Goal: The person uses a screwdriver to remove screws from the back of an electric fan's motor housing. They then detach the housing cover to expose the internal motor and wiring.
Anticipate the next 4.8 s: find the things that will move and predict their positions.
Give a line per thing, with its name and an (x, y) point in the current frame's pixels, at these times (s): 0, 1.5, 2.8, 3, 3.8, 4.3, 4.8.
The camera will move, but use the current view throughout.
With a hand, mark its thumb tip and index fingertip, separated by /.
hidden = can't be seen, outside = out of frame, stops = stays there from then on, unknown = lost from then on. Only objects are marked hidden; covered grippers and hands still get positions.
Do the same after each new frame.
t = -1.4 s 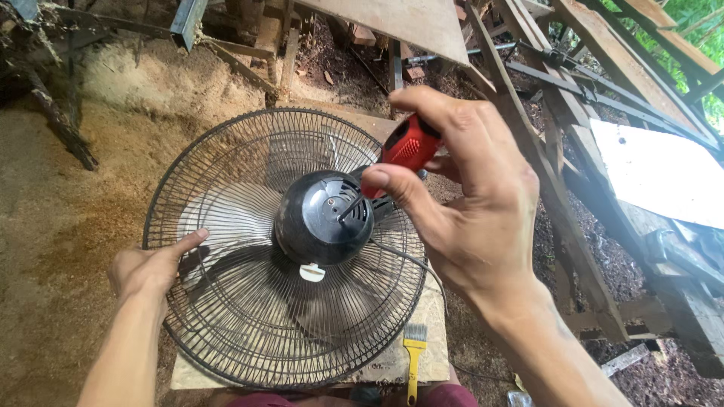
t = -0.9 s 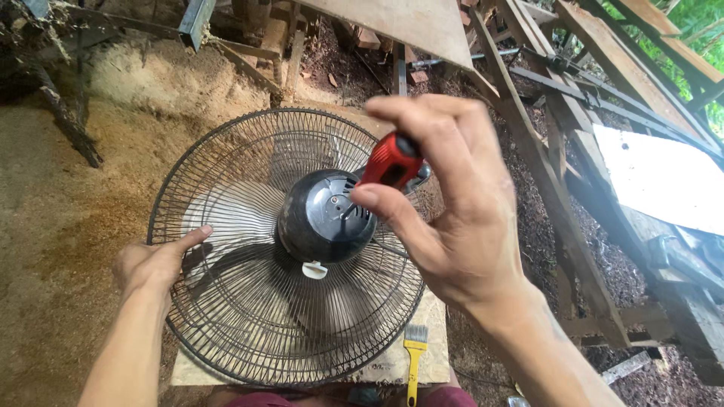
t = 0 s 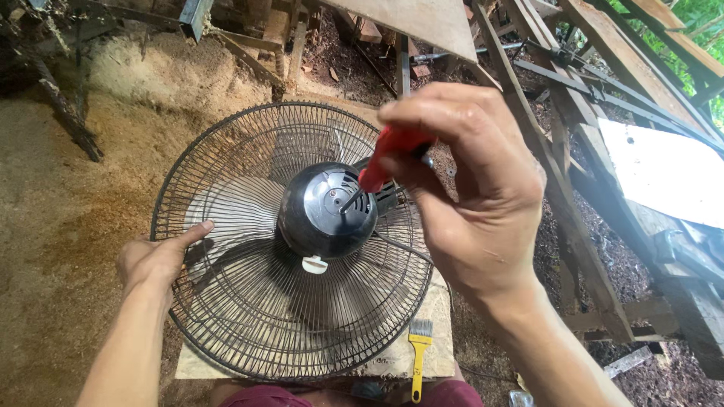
red-handled screwdriver: (385, 161) (394, 176) (355, 212) (348, 217) (340, 220) (345, 222) (350, 219)
left hand: (211, 229)/(143, 242) (205, 235)/(174, 245) (314, 198)/(313, 177) (310, 198)/(313, 182) (313, 200)/(314, 187) (313, 194)/(308, 184) (316, 194)/(314, 182)
right hand: (384, 152)/(385, 105) (383, 190)/(419, 126) (323, 222)/(348, 212) (320, 230)/(344, 223) (333, 226)/(338, 223) (323, 223)/(343, 221) (327, 222)/(335, 211)

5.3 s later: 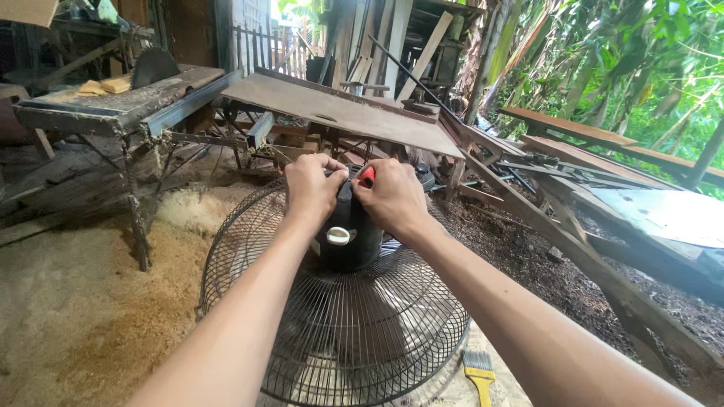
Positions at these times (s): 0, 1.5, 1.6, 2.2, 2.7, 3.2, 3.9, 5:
red-handled screwdriver: (366, 176) (377, 170) stops

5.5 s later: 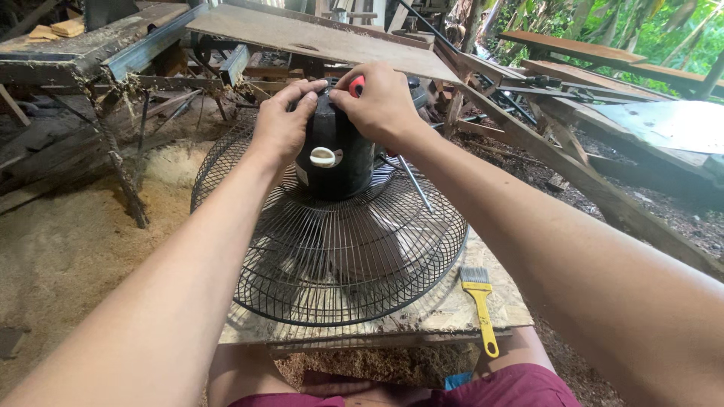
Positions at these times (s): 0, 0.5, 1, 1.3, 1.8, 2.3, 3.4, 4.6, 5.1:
red-handled screwdriver: (356, 87) (356, 91) (355, 89) (352, 87) (352, 86) (352, 86) (391, 150) (396, 153) (403, 149)
right hand: (331, 96)/(342, 92) (331, 98)/(344, 93) (334, 96)/(341, 92) (333, 96)/(343, 94) (332, 98)/(340, 93) (333, 94)/(340, 90) (337, 96)/(341, 92) (330, 96)/(341, 89) (351, 87)/(355, 89)

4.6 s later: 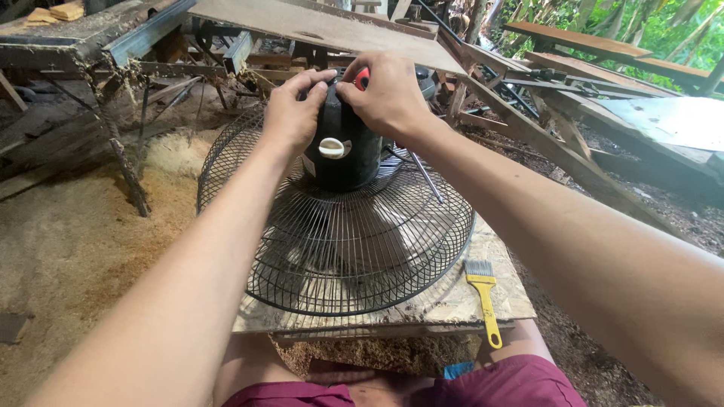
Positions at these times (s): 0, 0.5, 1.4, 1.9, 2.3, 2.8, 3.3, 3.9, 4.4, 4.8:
red-handled screwdriver: (405, 147) (412, 143) (477, 214) (461, 218) (457, 227) (456, 234) (458, 236) stops
left hand: (326, 86)/(331, 73) (330, 84)/(336, 73) (328, 66)/(312, 59) (328, 69)/(327, 67) (321, 59)/(320, 60) (309, 99)/(320, 53) (312, 93)/(316, 56) (331, 71)/(324, 77) (335, 68)/(329, 77) (337, 69)/(325, 72)
right hand: (339, 87)/(350, 80) (361, 79)/(365, 80) (446, 147)/(449, 148) (430, 152)/(435, 151) (425, 164)/(429, 164) (422, 170)/(428, 171) (423, 173)/(427, 174) (424, 177)/(427, 179) stops

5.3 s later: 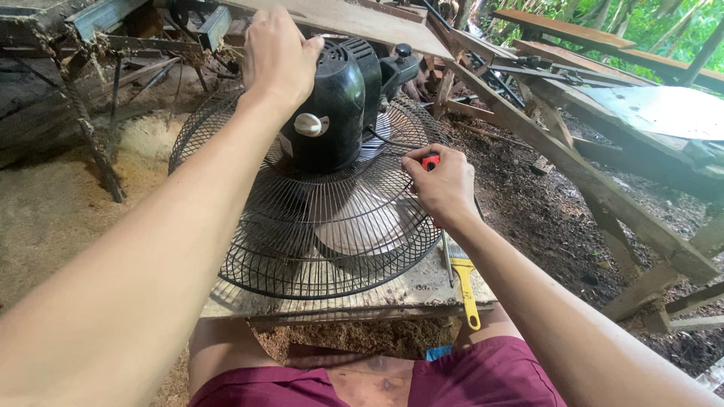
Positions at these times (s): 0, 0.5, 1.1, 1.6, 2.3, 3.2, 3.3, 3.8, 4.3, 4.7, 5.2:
left hand: (317, 43)/(297, 43) (315, 46)/(296, 46) (317, 46)/(298, 43) (316, 46)/(299, 47) (316, 48)/(307, 51) (316, 48)/(301, 49) (310, 47)/(303, 52) (315, 47)/(297, 45) (316, 44)/(303, 54) (315, 46)/(306, 56) (305, 34)/(285, 36)

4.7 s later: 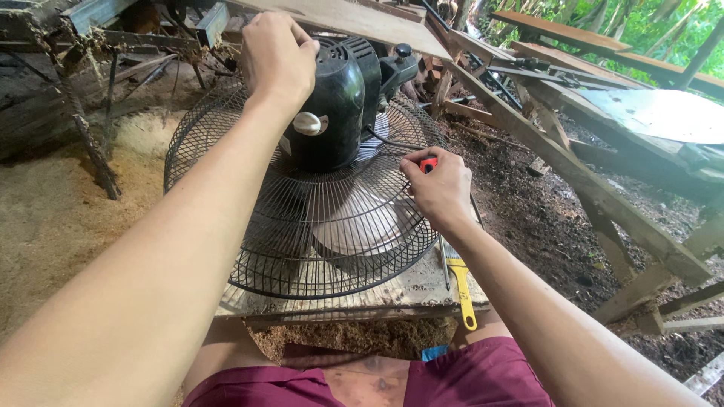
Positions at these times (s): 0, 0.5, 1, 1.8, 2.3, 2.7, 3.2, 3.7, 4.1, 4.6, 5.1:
red-handled screwdriver: (436, 224) (435, 224) (435, 224) (439, 243) (438, 246) (441, 248) (466, 255) (495, 250) (491, 250) (498, 273) (515, 287)
left hand: (316, 44)/(306, 53) (305, 31)/(285, 33) (353, 62)/(343, 77) (400, 168)/(407, 169) (398, 174)/(405, 173) (405, 177)/(408, 175) (425, 190)/(432, 187) (458, 222)/(477, 220) (472, 229)/(477, 229) (477, 237)/(482, 236) (475, 238)/(472, 237)
right hand: (403, 162)/(408, 164) (403, 162)/(408, 163) (406, 163)/(409, 163) (426, 182)/(420, 172) (418, 186)/(416, 180) (421, 186)/(420, 180) (446, 191)/(447, 183) (465, 243)/(476, 238) (465, 242)/(473, 237) (474, 232)/(480, 228) (484, 225)/(482, 233)

